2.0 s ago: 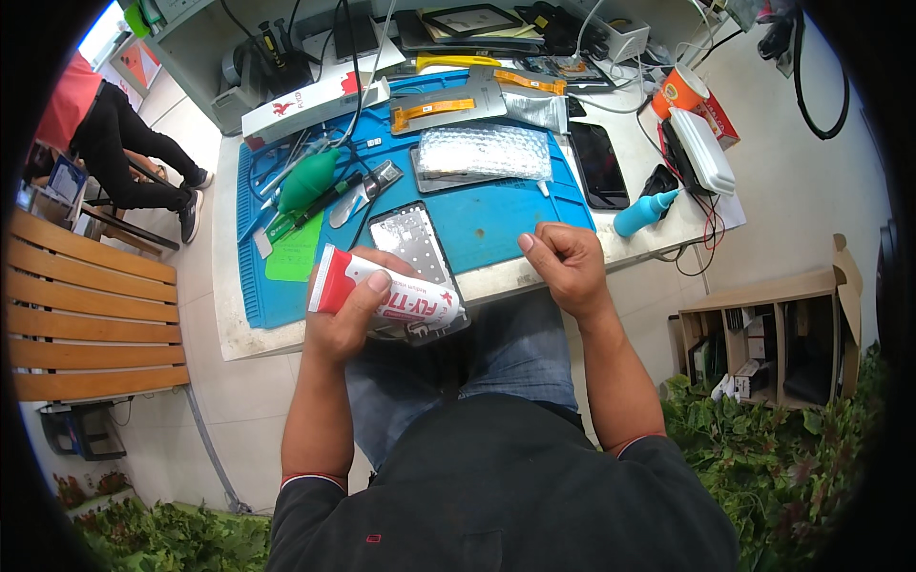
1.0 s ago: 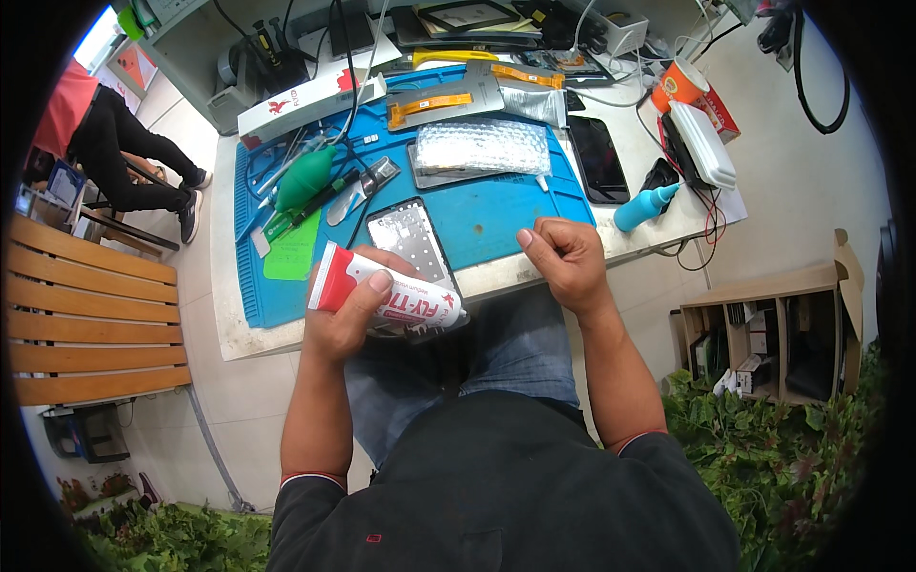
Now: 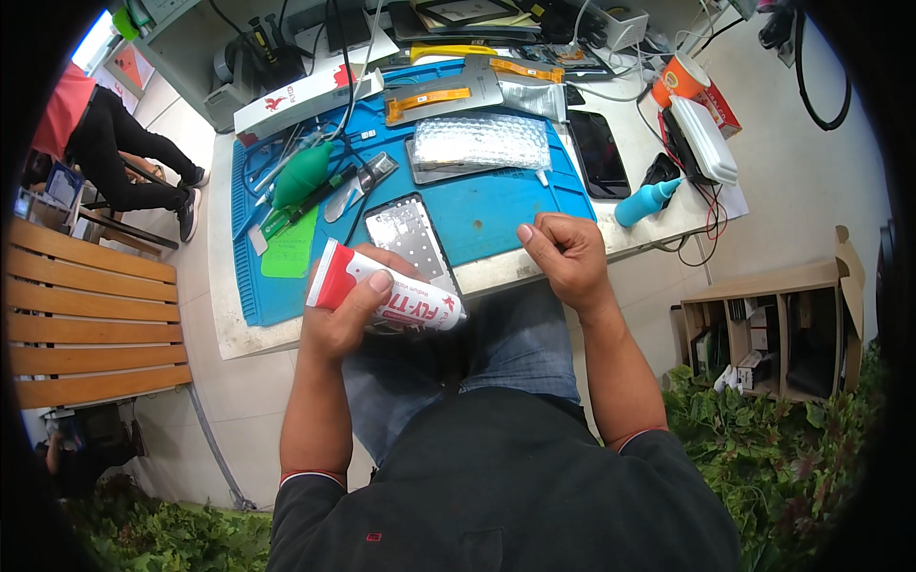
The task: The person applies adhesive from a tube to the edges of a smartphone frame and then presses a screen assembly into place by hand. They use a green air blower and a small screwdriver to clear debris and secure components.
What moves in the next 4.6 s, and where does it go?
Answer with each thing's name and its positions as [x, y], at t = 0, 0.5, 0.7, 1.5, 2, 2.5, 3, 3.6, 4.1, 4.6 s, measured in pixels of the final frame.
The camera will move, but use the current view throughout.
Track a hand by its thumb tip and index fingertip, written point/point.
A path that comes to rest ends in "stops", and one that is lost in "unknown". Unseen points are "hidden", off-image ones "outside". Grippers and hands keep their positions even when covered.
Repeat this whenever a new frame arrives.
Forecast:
red and white adhesive tube: [385, 292] [332, 272] [264, 252] [258, 281] [373, 217] [402, 201] [405, 204] stops
smartphone frame with silver plate: [417, 262] [417, 262] [417, 262] [425, 245] [437, 242] stops
left hand: [380, 277]/[403, 269] [278, 254]/[324, 237] [220, 260]/[243, 230] [220, 294]/[238, 271] [360, 203]/[371, 188] [404, 185]/[407, 178] [405, 192]/[403, 184] stops

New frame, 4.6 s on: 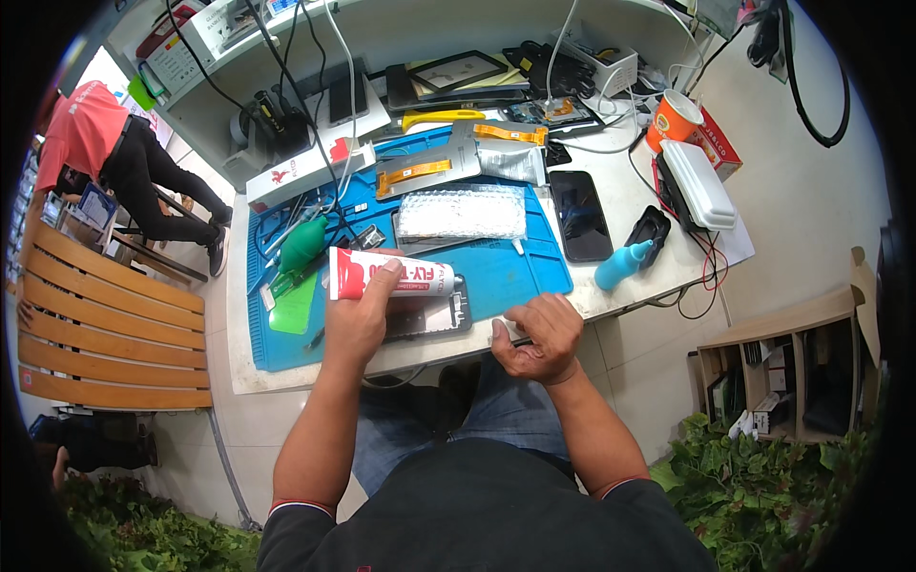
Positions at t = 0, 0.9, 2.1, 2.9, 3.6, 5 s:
left hand: [390, 266]/[394, 258] [390, 267]/[397, 263] [393, 270]/[399, 264] [394, 274]/[402, 268] [397, 278]/[405, 272] [400, 282]/[408, 275]

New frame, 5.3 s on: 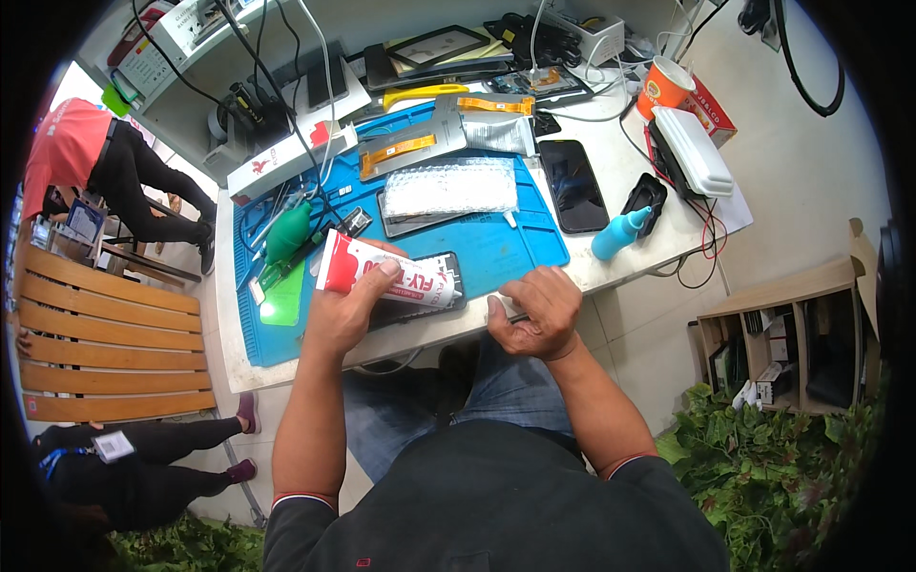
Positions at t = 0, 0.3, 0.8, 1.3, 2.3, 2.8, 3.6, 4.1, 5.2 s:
red and white adhesive tube: [385, 273] [384, 274] [386, 275] [386, 276] [342, 263] [398, 374] [549, 370] stops
left hand: [389, 265]/[397, 258] [389, 266]/[397, 259] [391, 268]/[399, 260] [393, 270]/[400, 262] [320, 248]/[341, 231] [407, 394]/[381, 348] [421, 274]/[434, 255] [418, 265]/[430, 248] [418, 259]/[428, 248]
right hand: [498, 297]/[508, 293] [498, 298]/[508, 292] [498, 299]/[508, 291] [497, 299]/[508, 292] [501, 295]/[510, 292] [501, 385]/[479, 334] [548, 349]/[531, 345] stops

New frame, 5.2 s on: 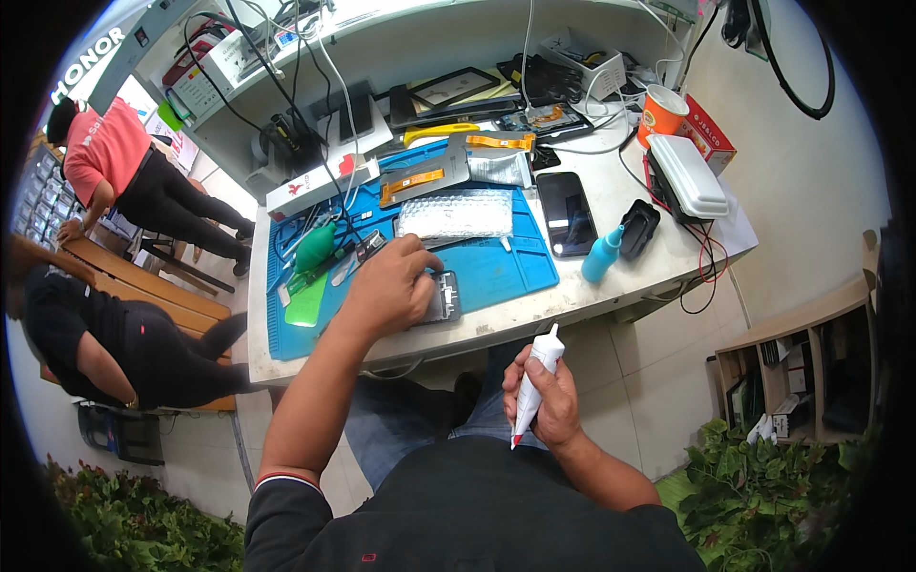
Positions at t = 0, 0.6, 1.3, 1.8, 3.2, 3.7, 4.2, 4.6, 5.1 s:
red and white adhesive tube: [534, 382] [501, 394] [486, 398] [459, 405] [513, 381] [511, 356] [495, 369] stops
small white tube cap: [505, 245] [505, 245] [505, 245] [505, 245] [500, 242] [460, 304] [455, 341] [454, 342] [449, 332]
left hand: [423, 276]/[434, 268] [429, 269]/[430, 263] [433, 273]/[430, 268] [431, 275]/[430, 268] [493, 249]/[511, 235] [451, 299]/[456, 293] [446, 330]/[455, 324] [445, 334]/[454, 326] [446, 337]/[446, 323]
right hand: [535, 359]/[521, 358] [475, 410]/[485, 390] [461, 422]/[468, 393] [439, 427]/[451, 394] [484, 396]/[500, 372] [479, 368]/[499, 333] [466, 376]/[483, 344] [467, 379]/[484, 346] [477, 377]/[493, 345]

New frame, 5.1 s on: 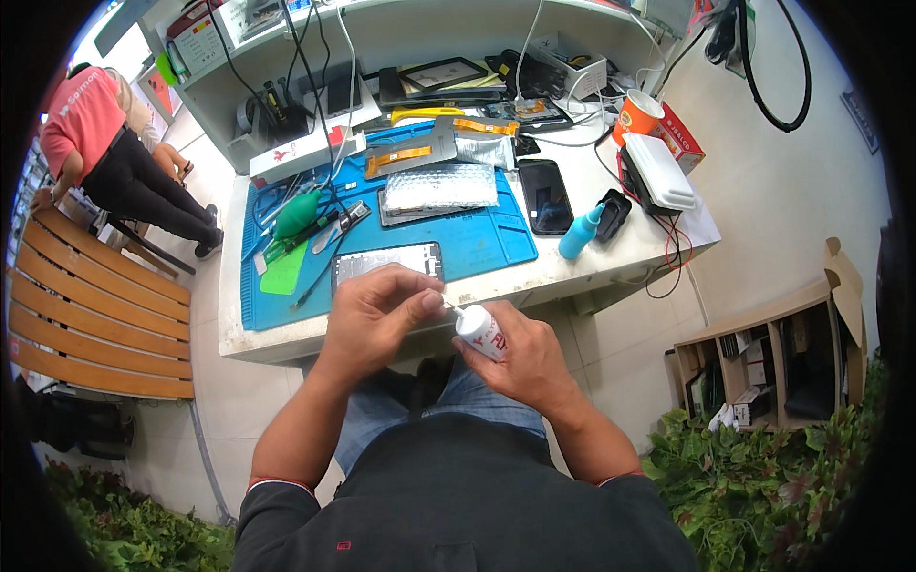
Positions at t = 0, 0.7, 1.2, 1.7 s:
red and white adhesive tube: [482, 333] [471, 339] [462, 341] [467, 373]
small white tube cap: [437, 297] [438, 324] [430, 326] [436, 365]
left hand: [435, 300]/[433, 289] [437, 316]/[436, 301] [432, 323]/[424, 330] [389, 360]/[395, 364]
right hand: [461, 344]/[477, 312] [466, 356]/[472, 321] [460, 356]/[469, 329] [449, 405]/[466, 373]

